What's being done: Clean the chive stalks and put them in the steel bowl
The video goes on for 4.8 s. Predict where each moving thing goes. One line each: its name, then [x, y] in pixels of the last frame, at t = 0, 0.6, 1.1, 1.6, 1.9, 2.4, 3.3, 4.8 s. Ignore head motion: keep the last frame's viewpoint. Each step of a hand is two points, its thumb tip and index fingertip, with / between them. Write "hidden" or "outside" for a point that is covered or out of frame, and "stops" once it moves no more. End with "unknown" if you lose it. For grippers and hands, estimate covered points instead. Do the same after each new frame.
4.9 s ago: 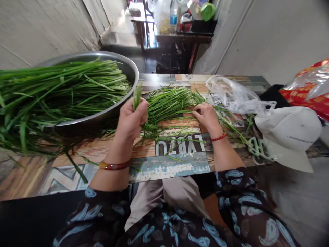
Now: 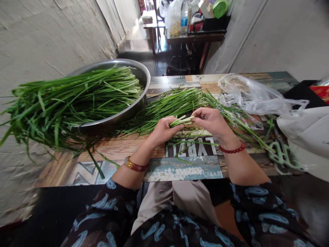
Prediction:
left hand: [184, 125]/[180, 130] [184, 125]/[181, 130] [182, 120]/[179, 127] [182, 120]/[179, 126] [184, 122]/[180, 127] [182, 120]/[179, 125] [180, 121]/[173, 129] [179, 122]/[181, 123]
right hand: [190, 120]/[190, 120] [187, 117]/[187, 119] [210, 98]/[208, 106] [186, 121]/[185, 118] [187, 115]/[186, 116] [192, 113]/[193, 113] [203, 102]/[202, 107] [194, 110]/[189, 108]

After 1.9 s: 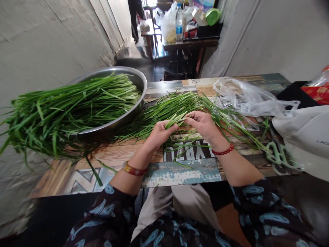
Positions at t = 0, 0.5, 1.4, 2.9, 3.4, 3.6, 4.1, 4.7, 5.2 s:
small bunch of chives: [172, 123] [170, 122] [173, 124] [173, 125] [162, 118] [164, 121] [147, 117] [139, 120] [166, 121]
single chive stalk: hidden hidden hidden [184, 119] [192, 118] [183, 126] [181, 121] [173, 132] hidden
left hand: [181, 126]/[178, 131] [179, 125]/[176, 129] [177, 125]/[171, 134] [176, 127]/[179, 127] [169, 117]/[173, 116] [174, 120]/[178, 120] [160, 111]/[162, 119] [147, 107]/[151, 113] [174, 122]/[173, 126]
right hand: [183, 120]/[183, 120] [189, 118]/[190, 117] [199, 107]/[198, 111] [190, 114]/[186, 113] [202, 106]/[201, 107] [191, 116]/[188, 116] [191, 115]/[187, 115] [183, 129]/[179, 131] [201, 113]/[197, 108]

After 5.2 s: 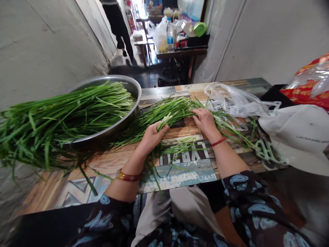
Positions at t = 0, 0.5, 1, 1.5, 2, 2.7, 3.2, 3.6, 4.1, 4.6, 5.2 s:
left hand: [168, 126]/[168, 130] [167, 125]/[168, 129] [167, 123]/[167, 126] [173, 130]/[172, 130] [173, 131]/[170, 135] [172, 131]/[170, 134] [172, 131]/[170, 134] [172, 131]/[168, 136] [172, 130]/[169, 133] [163, 122]/[165, 126] [165, 123]/[166, 125]
right hand: [194, 116]/[191, 112] [196, 119]/[194, 117] [189, 119]/[188, 118] [180, 127]/[179, 128] [181, 123]/[179, 123] [180, 118]/[181, 122] [181, 121]/[181, 121] [178, 123]/[179, 124] [200, 106]/[201, 112] [194, 115]/[188, 109] [185, 124]/[182, 125]

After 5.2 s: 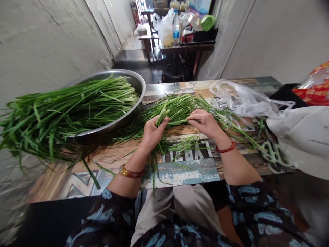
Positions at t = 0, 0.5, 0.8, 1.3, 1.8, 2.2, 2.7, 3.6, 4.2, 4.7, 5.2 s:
small bunch of chives: [160, 120] [165, 124] [171, 128] [165, 123] [162, 121] [161, 121] [168, 125] [163, 126] [169, 125] [170, 125] [165, 123]
single chive stalk: hidden hidden hidden [188, 115] [184, 118] [180, 123] [179, 123] hidden hidden hidden hidden
left hand: [168, 119]/[170, 122] [174, 124]/[174, 128] [179, 131]/[172, 137] [174, 124]/[173, 129] [172, 121]/[170, 125] [172, 121]/[174, 121] [181, 131]/[176, 126] [175, 123]/[176, 125] [180, 127]/[177, 129] [176, 127]/[172, 133] [175, 125]/[168, 131]
right hand: [189, 121]/[186, 123] [186, 125]/[181, 121] [188, 119]/[185, 115] [200, 113]/[197, 114] [197, 114]/[195, 115] [192, 119]/[188, 119] [185, 121]/[183, 122] [178, 128]/[176, 128] [179, 123]/[181, 123] [192, 112]/[191, 114] [198, 109]/[197, 108]

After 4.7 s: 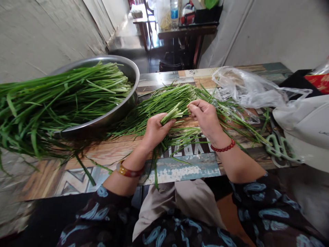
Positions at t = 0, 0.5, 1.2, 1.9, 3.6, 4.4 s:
small bunch of chives: [167, 118] [162, 116] [166, 118] [148, 120] [85, 124] [14, 183]
left hand: [174, 120]/[170, 126] [173, 118]/[166, 125] [175, 120]/[170, 127] [158, 106]/[162, 111] [22, 63]/[67, 88] [32, 172]/[61, 173]
right hand: [191, 103]/[191, 106] [199, 99]/[198, 98] [185, 109]/[182, 107] [195, 100]/[193, 100] [206, 124]/[203, 118] [119, 206]/[131, 206]

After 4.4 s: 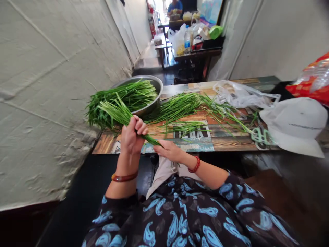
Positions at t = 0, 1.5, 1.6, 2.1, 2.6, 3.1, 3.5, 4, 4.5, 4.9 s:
loose pile of chives: [176, 107] [176, 107] [176, 107] [176, 107] [178, 106] [182, 106] [182, 108] [182, 109] [179, 107] [182, 107]
handful of thin chive stalks: [185, 126] [183, 127] [186, 125] [191, 118] hidden hidden hidden hidden hidden hidden
left hand: [139, 115]/[141, 122] [175, 130]/[177, 126] [173, 130]/[175, 126] [181, 125]/[184, 121] [171, 123]/[172, 118] [166, 122]/[167, 123] [183, 116]/[184, 108] [183, 118]/[185, 111] [185, 117]/[182, 118] [184, 117]/[183, 119]
right hand: [155, 148]/[160, 152] [191, 129]/[189, 128] [202, 126]/[199, 128] [198, 109]/[193, 106] [191, 111]/[186, 108] [205, 115]/[201, 115] [199, 107]/[195, 103] [199, 122]/[195, 116] [203, 97]/[200, 98] [204, 99]/[202, 102]

